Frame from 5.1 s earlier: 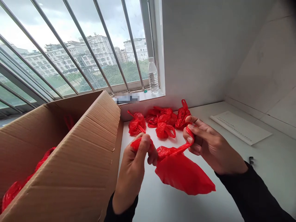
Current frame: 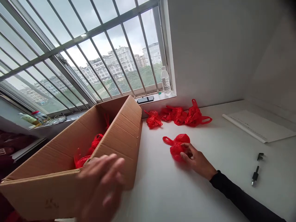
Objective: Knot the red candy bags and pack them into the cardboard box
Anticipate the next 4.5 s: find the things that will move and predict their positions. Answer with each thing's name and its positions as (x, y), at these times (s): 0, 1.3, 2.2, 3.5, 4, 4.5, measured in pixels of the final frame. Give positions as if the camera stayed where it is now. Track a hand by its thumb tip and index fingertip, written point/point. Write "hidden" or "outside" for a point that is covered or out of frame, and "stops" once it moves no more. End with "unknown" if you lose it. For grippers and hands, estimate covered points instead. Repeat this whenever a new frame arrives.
red plastic candy bag: (179, 148) (177, 149) (178, 144) (178, 141) (177, 146) (180, 151)
left hand: (122, 175)/(128, 157) (165, 143)/(162, 138) (166, 127)/(167, 130) (172, 132)/(168, 122) (170, 130)/(163, 119) (171, 133)/(166, 122)
right hand: (182, 153)/(181, 148) (189, 143)/(190, 140) (184, 122)/(183, 121) unknown

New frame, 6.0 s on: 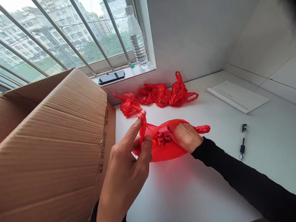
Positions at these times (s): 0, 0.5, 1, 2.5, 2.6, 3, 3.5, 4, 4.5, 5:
left hand: (151, 136)/(141, 115) (150, 137)/(141, 114) (152, 137)/(142, 115) (151, 138)/(143, 115) (150, 138)/(142, 115) (149, 138)/(140, 118) (148, 138)/(139, 115) (150, 142)/(146, 116) stops
right hand: (171, 131)/(172, 135) (163, 145)/(164, 143) (164, 140)/(161, 139) (161, 144)/(157, 148) (162, 144)/(158, 146) (161, 138)/(160, 139) (169, 147)/(167, 148) (167, 144)/(166, 148) (171, 147)/(164, 140) (168, 144)/(163, 144)

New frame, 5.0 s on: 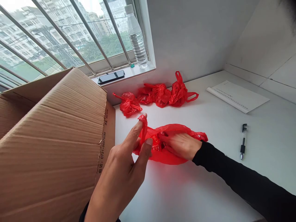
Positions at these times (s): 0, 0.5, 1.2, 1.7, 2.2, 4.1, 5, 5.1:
right hand: (168, 144)/(163, 144) (172, 147)/(162, 139) (172, 139)/(165, 141) unknown

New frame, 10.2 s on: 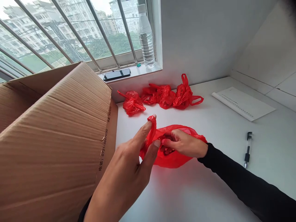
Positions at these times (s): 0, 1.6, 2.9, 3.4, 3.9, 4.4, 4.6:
red plastic candy bag: (172, 147) (172, 147) (170, 147) (166, 141) (161, 142) (186, 174) (185, 174)
left hand: (157, 141)/(156, 121) (156, 141)/(154, 119) (155, 142)/(153, 118) (148, 134)/(139, 111) (121, 124)/(117, 106) (164, 135)/(159, 133) (156, 133)/(165, 137)
right hand: (160, 142)/(159, 148) (159, 142)/(161, 144) (164, 148)/(160, 149) (176, 145)/(171, 143) (199, 121)/(194, 122) (181, 164)/(175, 130) (176, 151)/(185, 145)

